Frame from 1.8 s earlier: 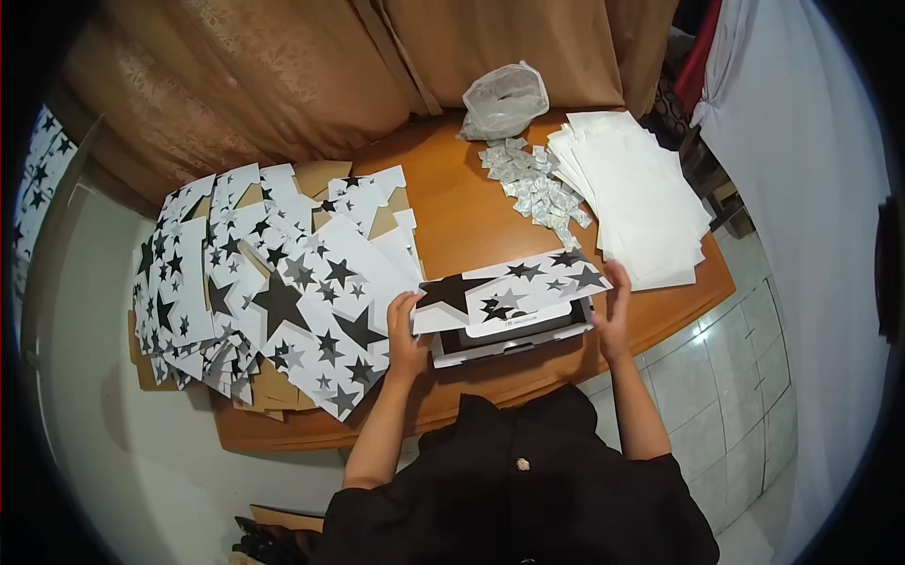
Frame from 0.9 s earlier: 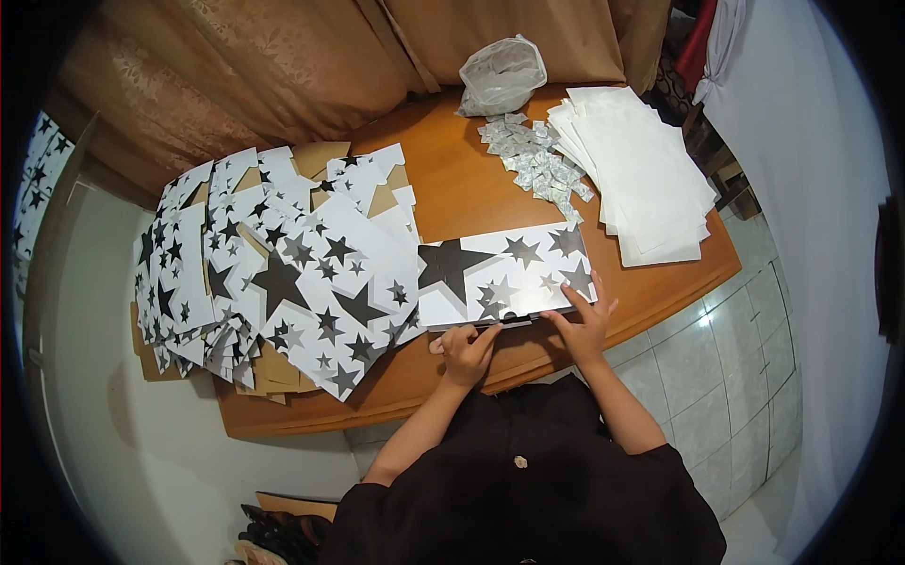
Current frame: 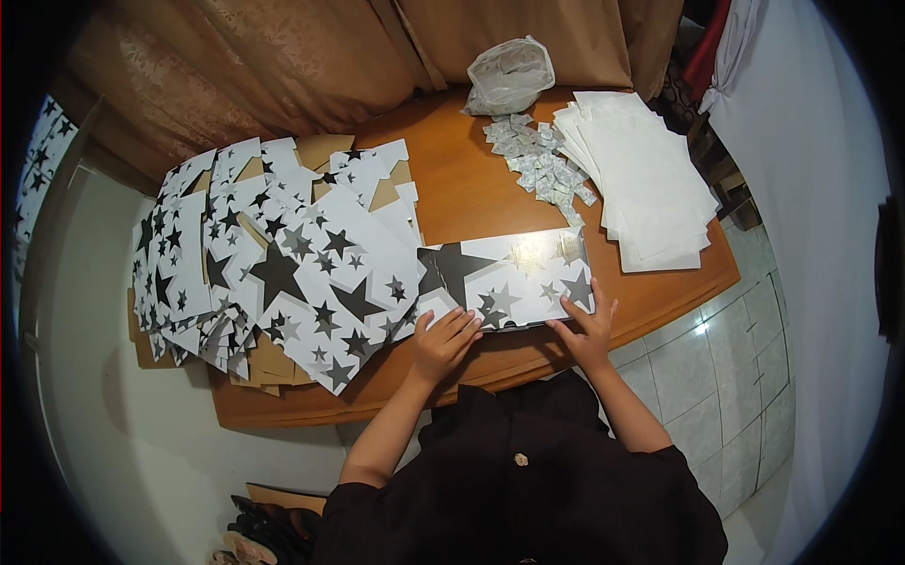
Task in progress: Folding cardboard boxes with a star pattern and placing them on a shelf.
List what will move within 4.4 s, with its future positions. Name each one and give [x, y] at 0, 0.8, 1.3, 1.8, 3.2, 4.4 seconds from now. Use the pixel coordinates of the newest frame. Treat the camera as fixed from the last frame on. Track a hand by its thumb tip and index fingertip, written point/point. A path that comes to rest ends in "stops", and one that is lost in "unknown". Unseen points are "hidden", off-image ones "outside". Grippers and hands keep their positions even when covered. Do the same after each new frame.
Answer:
star-patterned cardboard box: [505, 281] [506, 281] [513, 271] stops
left hand: [477, 336]/[477, 323] [478, 334]/[477, 325] [498, 328]/[493, 319] [509, 321]/[489, 319] [510, 322]/[489, 318] [510, 315]/[508, 280]
right hand: [550, 326]/[563, 303] [552, 321]/[551, 308] [534, 330]/[532, 318] [537, 326]/[531, 316] [530, 320]/[527, 310] [587, 273]/[585, 258]

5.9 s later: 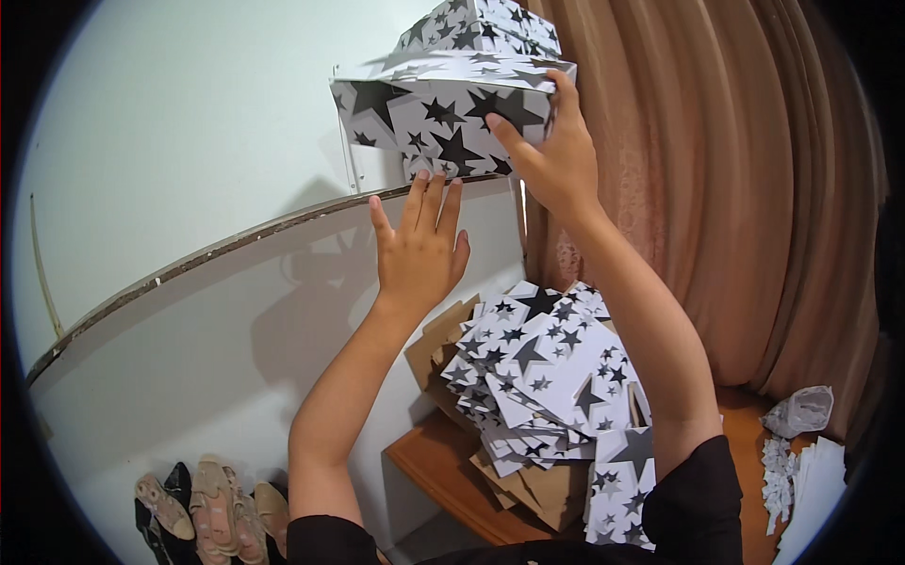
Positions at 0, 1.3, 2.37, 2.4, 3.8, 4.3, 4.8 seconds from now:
star-patterned cardboard box: [460, 120] [427, 140] stops
star-patterned cardboard box: [563, 360] [563, 360] [630, 483] [630, 483] [693, 537] [698, 530] [706, 515]
left hand: [457, 234]/[456, 185] [442, 245]/[447, 194] [590, 501]/[569, 479] [590, 499]/[570, 480] [674, 497]/[668, 486] [665, 493]/[668, 490] [682, 475]/[691, 471]
right hand: [499, 120]/[557, 74] [530, 89]/[529, 89] [671, 524]/[678, 511] [670, 525]/[678, 509] [777, 507]/[781, 503] outside/[754, 543] [745, 541]/[764, 514]

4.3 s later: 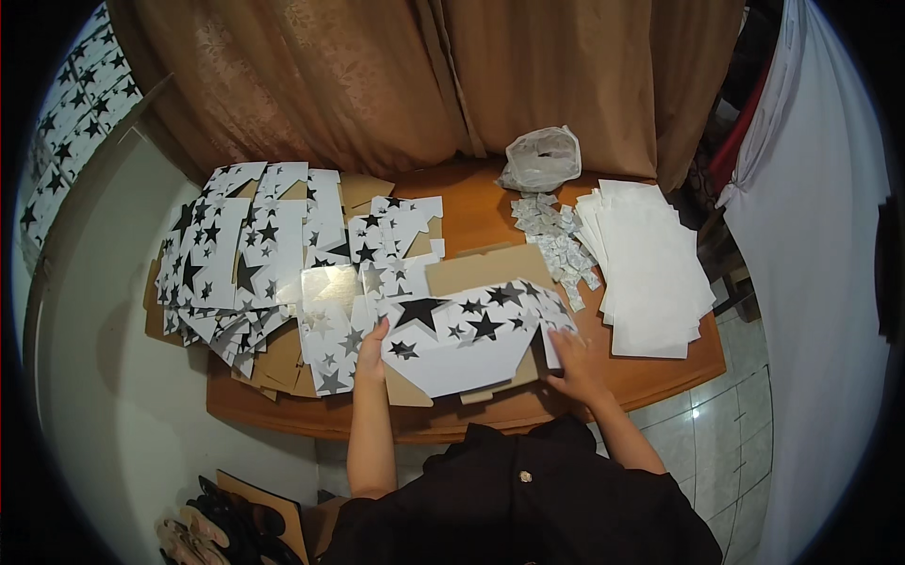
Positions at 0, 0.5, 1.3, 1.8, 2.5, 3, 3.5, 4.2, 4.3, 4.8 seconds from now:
star-patterned cardboard box: [470, 333] [448, 323] [466, 344] [495, 361] [481, 370] [488, 376] [494, 366] [497, 349] [494, 348] [488, 353]
left hand: [385, 318]/[394, 310] [361, 303]/[379, 292] [366, 331]/[347, 296] [330, 339]/[372, 321] [390, 333]/[406, 340] [358, 326]/[367, 321] [465, 387]/[473, 372] [455, 392]/[459, 332] [453, 376]/[458, 325] [416, 349]/[404, 321]
right hand: [548, 379]/[555, 332] [532, 336]/[534, 301] [573, 320]/[567, 291] [578, 287]/[559, 292] [534, 311]/[529, 325] [614, 279]/[605, 274] [576, 347]/[566, 314] [583, 326]/[579, 291] [581, 321]/[578, 290] [536, 351]/[550, 315]

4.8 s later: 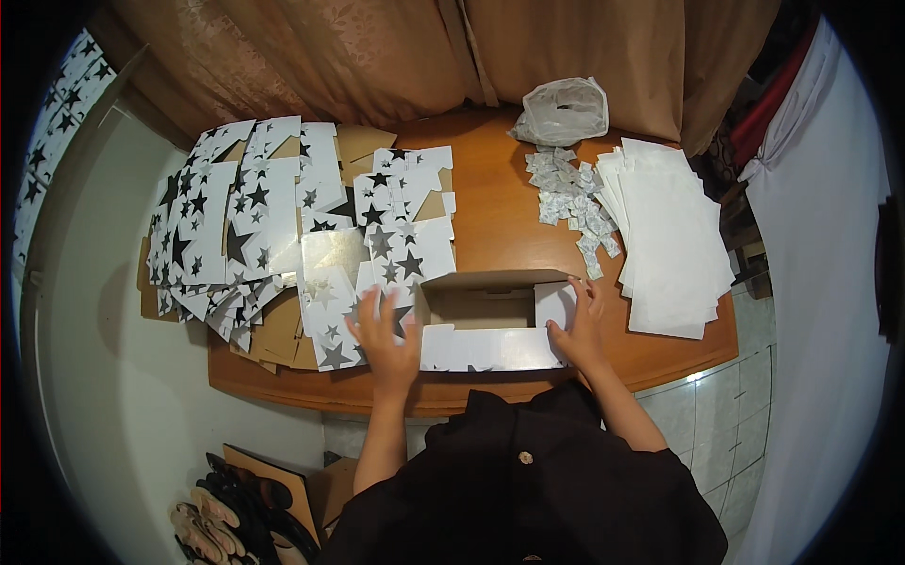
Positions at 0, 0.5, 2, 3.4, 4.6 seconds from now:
star-patterned cardboard box: [498, 322] [500, 323] [497, 326] [490, 294] [510, 291]
left hand: [421, 321]/[407, 291] [453, 348]/[460, 334] [397, 300]/[410, 301] [454, 347]/[422, 313] [467, 301]/[469, 286]
right hand: [550, 322]/[567, 284] [550, 317]/[561, 287] [598, 271]/[586, 281] [563, 331]/[569, 296] [650, 308]/[663, 293]

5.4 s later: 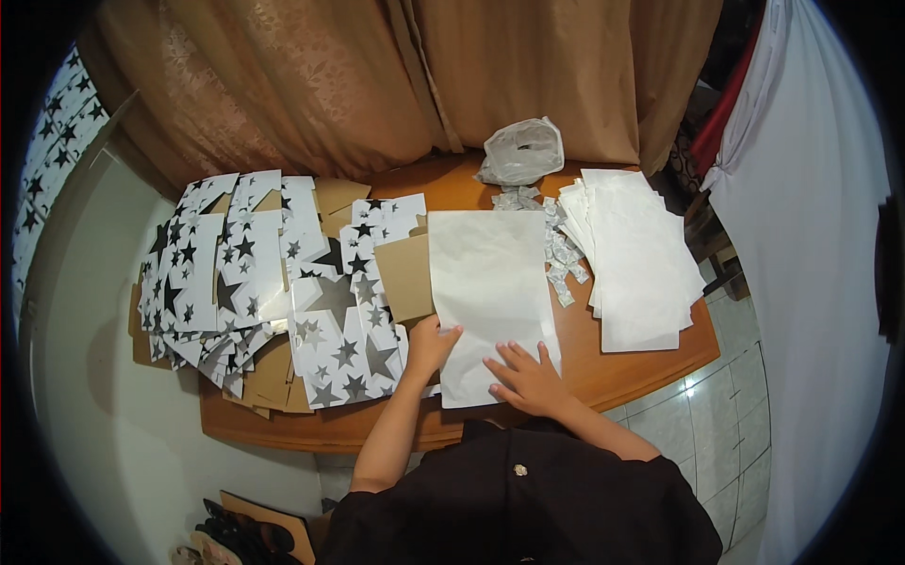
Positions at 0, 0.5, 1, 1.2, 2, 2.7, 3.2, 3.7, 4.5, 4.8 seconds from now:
star-patterned cardboard box: [420, 290] [461, 307] stops
white paper sheet: [492, 304] [463, 315] [474, 344] [476, 339] [478, 343] [477, 345] [476, 343] [477, 349] [479, 351] [470, 353]
left hand: [459, 331]/[450, 321] [486, 357]/[498, 341] [498, 368]/[498, 355] [486, 390]/[489, 372] [478, 357]/[475, 349] [436, 377]/[437, 368] [431, 372]/[428, 352] [465, 368]/[466, 355] [453, 385]/[460, 375] [450, 383]/[452, 373]
right hand: [495, 389]/[495, 355] [485, 405]/[481, 378] [566, 305]/[572, 292] [565, 305]/[570, 301] [514, 348]/[512, 341] [540, 349]/[541, 345] [540, 350]/[539, 345] [506, 321]/[512, 311] [511, 362]/[508, 355] [485, 353]/[470, 331]

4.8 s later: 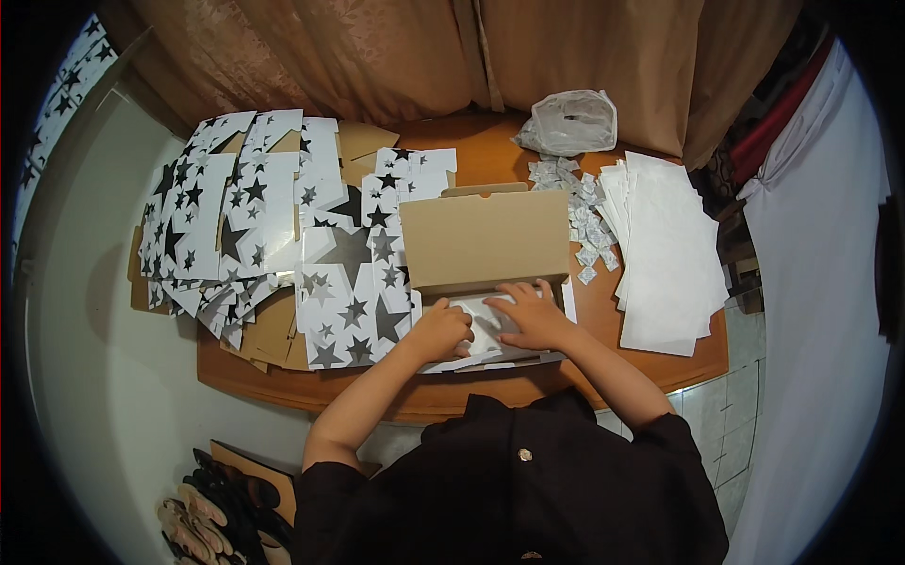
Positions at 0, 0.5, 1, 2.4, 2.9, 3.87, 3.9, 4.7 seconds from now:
star-patterned cardboard box: [489, 290] [490, 291] [491, 289] [500, 311] stops
left hand: [461, 357]/[464, 346] [414, 313]/[392, 287] [422, 331]/[413, 311] [489, 367]/[489, 363] [469, 364]/[473, 351] [492, 358]/[478, 346] [492, 358]/[478, 345] [489, 355]/[480, 317]
right hand: [503, 331]/[491, 306] [568, 331]/[579, 300] [549, 292]/[564, 246] [531, 350]/[525, 328] [531, 354]/[522, 335] [519, 360]/[514, 351] [520, 360]/[515, 351] [561, 341]/[593, 286]

